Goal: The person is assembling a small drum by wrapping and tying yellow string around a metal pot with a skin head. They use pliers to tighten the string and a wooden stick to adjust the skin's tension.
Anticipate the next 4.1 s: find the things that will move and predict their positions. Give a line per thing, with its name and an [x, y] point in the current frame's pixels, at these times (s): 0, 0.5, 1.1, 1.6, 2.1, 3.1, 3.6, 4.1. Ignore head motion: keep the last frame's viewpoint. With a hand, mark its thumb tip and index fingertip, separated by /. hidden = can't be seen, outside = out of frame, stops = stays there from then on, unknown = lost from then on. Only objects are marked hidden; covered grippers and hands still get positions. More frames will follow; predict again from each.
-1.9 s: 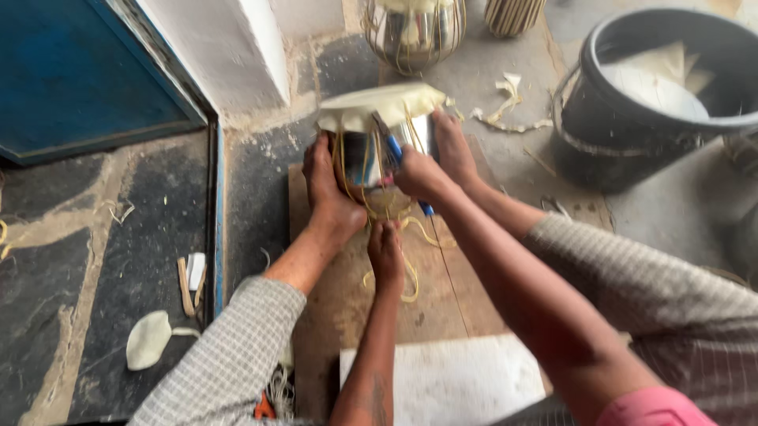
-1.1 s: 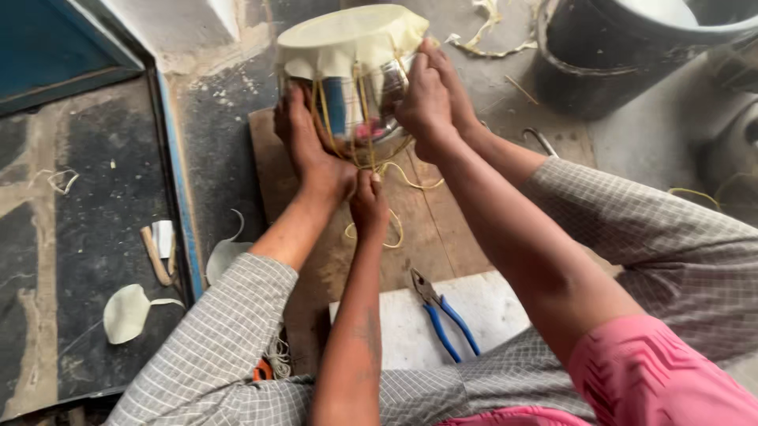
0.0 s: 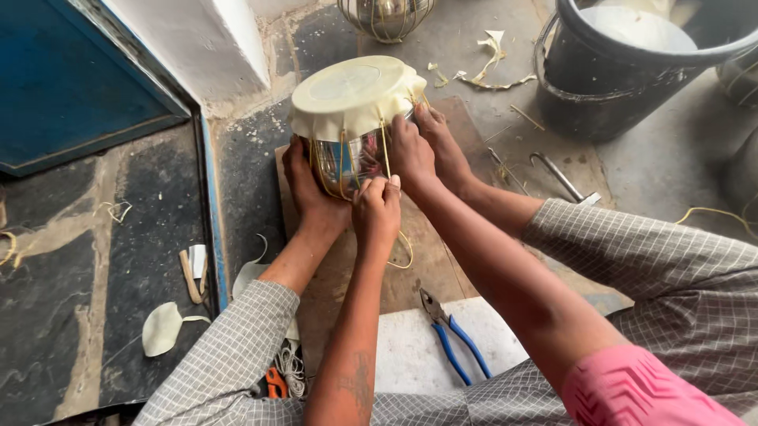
blue-handled pliers: [450, 334] [453, 339] [436, 225] [393, 154] [392, 113] [445, 311] stops
yellow lacing string: [390, 195] [396, 205] [391, 208] [381, 202] [383, 197] [385, 207] [385, 197] [406, 213]
left hand: [293, 140]/[313, 132] [290, 148]/[317, 132] [315, 150]/[331, 157] [365, 167]/[313, 139] [366, 137]/[311, 91] [303, 126]/[317, 122] [296, 123]/[314, 114] [293, 137]/[311, 121]
right hand: [384, 140]/[397, 132] [456, 343]/[451, 304] [421, 234]/[420, 191] [393, 173]/[394, 129] [385, 118]/[391, 120] [414, 150]/[419, 142] [404, 169]/[398, 167] [417, 244]/[412, 236]

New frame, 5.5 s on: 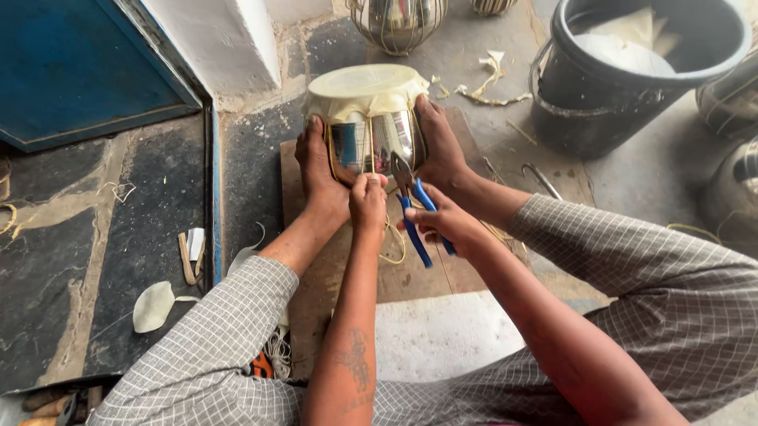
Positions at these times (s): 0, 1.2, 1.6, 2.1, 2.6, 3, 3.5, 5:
steel pot drum with cream skin head: [368, 124] [356, 119] [357, 120] [362, 102] [356, 110] [358, 111] [357, 121] [366, 120]
blue-handled pliers: [416, 207] [382, 119] [382, 127] [457, 331] [457, 331] [457, 331] [457, 331] [449, 296]
yellow lacing string: [384, 201] [375, 188] [373, 193] [375, 177] [374, 178] [383, 185] [396, 198] [388, 205]
left hand: [310, 121]/[330, 123] [299, 100]/[319, 97] [296, 100]/[319, 100] [306, 83]/[322, 85] [299, 92]/[318, 94] [301, 95]/[330, 93] [293, 116]/[323, 107] [373, 183]/[378, 187]
right hand: [408, 214]/[410, 187] [378, 138]/[379, 127] [384, 146]/[391, 146] [436, 201]/[432, 191] [397, 93]/[405, 79] [391, 122]/[396, 121] [403, 232]/[404, 222] [435, 293]/[432, 283]

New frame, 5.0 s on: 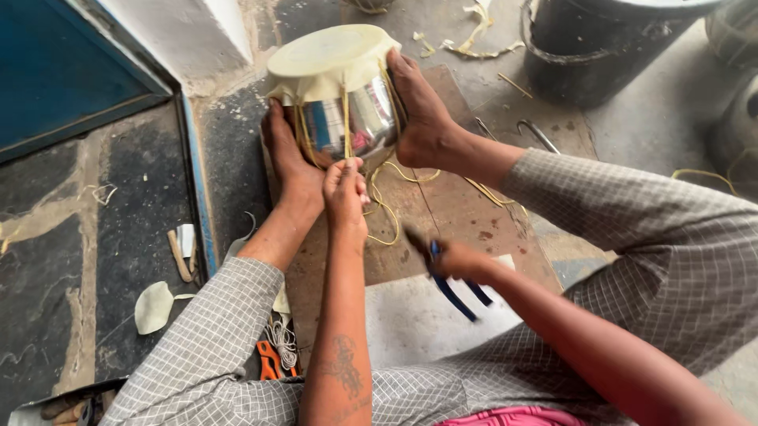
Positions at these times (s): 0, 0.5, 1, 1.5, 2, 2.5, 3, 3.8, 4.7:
steel pot drum with cream skin head: [338, 97] [332, 100] [337, 110] [327, 115] [322, 99] [321, 100] [325, 104] [344, 100] [331, 103]
blue-handled pliers: [445, 270] [386, 144] [373, 136] [359, 120] [347, 102] [452, 279] [461, 313] stops
yellow lacing string: [372, 185] [364, 182] [375, 197] [363, 193] [360, 182] [358, 185] [358, 185] [383, 190] [386, 197]
left hand: [353, 163]/[360, 167] [364, 168]/[370, 169] [344, 169]/[271, 126] [345, 156]/[350, 156] [342, 168]/[353, 168] [337, 188]/[346, 188] [276, 112]/[283, 110] [288, 105]/[300, 100] [370, 121]/[347, 113]
right hand: [430, 269]/[427, 259] [384, 157]/[382, 134] [370, 143]/[365, 111] [346, 118]/[351, 118] [346, 123]/[353, 122] [374, 49]/[354, 59] [344, 81]/[351, 46] [382, 209]/[383, 202] [402, 236]/[378, 217]

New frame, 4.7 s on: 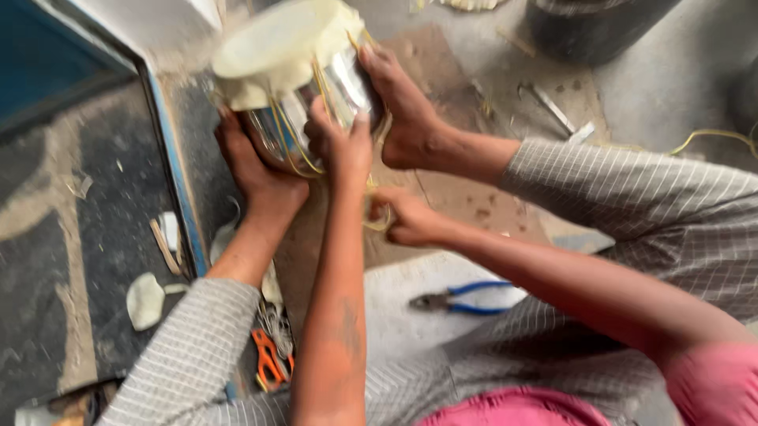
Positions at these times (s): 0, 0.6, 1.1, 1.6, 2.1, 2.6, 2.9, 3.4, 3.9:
steel pot drum with cream skin head: [301, 85] [303, 96] [321, 103] [304, 85] [290, 74] [279, 70] [269, 92] [287, 84] [306, 71]
blue-handled pliers: [459, 299] [457, 261] [406, 182] [359, 104] [337, 68] [329, 89] [403, 184] [446, 305] [446, 305]
yellow lacing string: [372, 189] [362, 182] [364, 189] [344, 173] [327, 161] [317, 169] [329, 188] [325, 180] [355, 163]
left hand: [348, 104]/[321, 95] [330, 145]/[336, 140] [253, 130]/[252, 116] [218, 117]/[244, 99] [188, 83]/[232, 67] [195, 86]/[224, 67] [200, 101]/[234, 78] [191, 93]/[221, 74] [212, 83]/[247, 68]
right hand: [393, 230]/[366, 210] [451, 274]/[447, 262] [400, 195]/[400, 171] [359, 115]/[360, 76] [344, 73]/[347, 57] [332, 112]/[333, 120] [383, 160]/[385, 143] outside [365, 87]/[386, 50]

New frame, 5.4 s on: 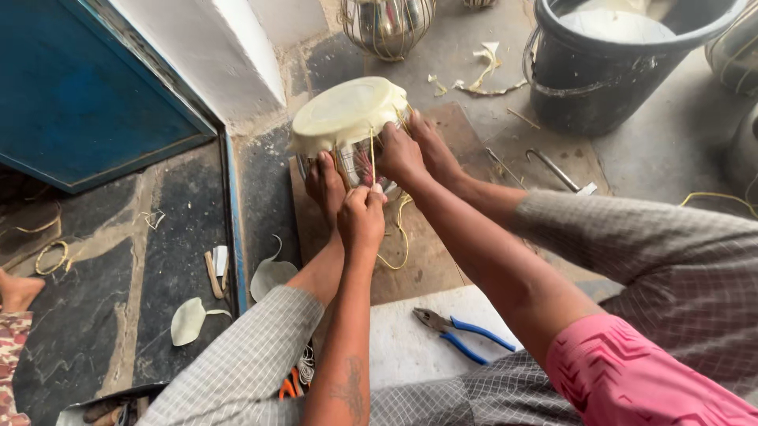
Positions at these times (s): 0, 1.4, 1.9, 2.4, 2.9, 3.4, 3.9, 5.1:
steel pot drum with cream skin head: [353, 133] [335, 140] [334, 141] [337, 135] [334, 136] [328, 143] [326, 121] [333, 126]
blue-handled pliers: [459, 333] [369, 165] [366, 154] [357, 133] [357, 144] [453, 321] [457, 312] [457, 312]
yellow lacing string: [388, 206] [367, 210] [365, 206] [366, 199] [365, 203] [359, 213] [349, 180] [379, 200]
left hand: [377, 189]/[379, 199] [361, 189]/[283, 150] [356, 188]/[278, 148] [343, 171]/[283, 134] [282, 132]/[294, 127] [279, 147]/[288, 140] [314, 145]/[269, 120] [274, 134]/[295, 123]
right hand: [372, 156]/[387, 142] [384, 180]/[381, 157] [382, 159]/[376, 137] [359, 144]/[367, 148] [363, 161]/[371, 161] [427, 250]/[430, 242] [374, 88]/[372, 90] [393, 213]/[397, 232]

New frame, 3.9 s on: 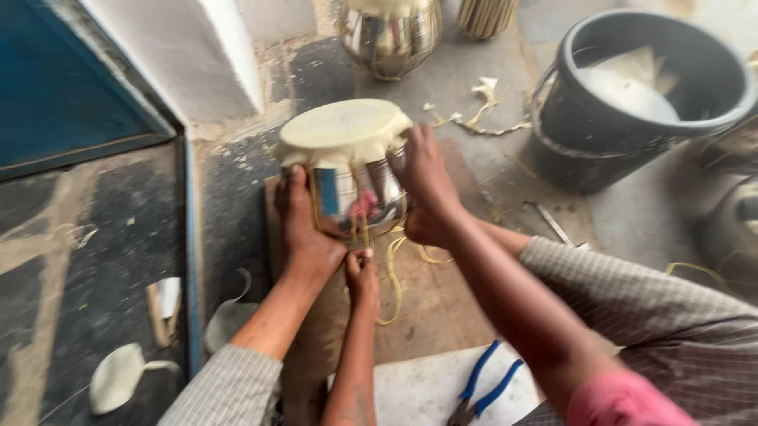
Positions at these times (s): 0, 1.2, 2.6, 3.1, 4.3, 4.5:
steel pot drum with cream skin head: [347, 167] [350, 169] [343, 169] [345, 186] [339, 181] [336, 181]
blue-handled pliers: [483, 388] [483, 388] [483, 388] [483, 388] [420, 245] [386, 218]
yellow lacing string: [379, 251] [396, 259] [380, 257] [392, 274] [380, 265] [380, 266]
left hand: [341, 206]/[285, 168] [287, 183]/[310, 167] [280, 187]/[302, 184] [275, 196]/[308, 189] [337, 223]/[276, 189] [330, 212]/[281, 182]
right hand: [402, 131]/[395, 129] [403, 266]/[405, 287] [381, 239]/[400, 220] [384, 253]/[394, 260] [422, 261]/[415, 244] [403, 234]/[393, 213]

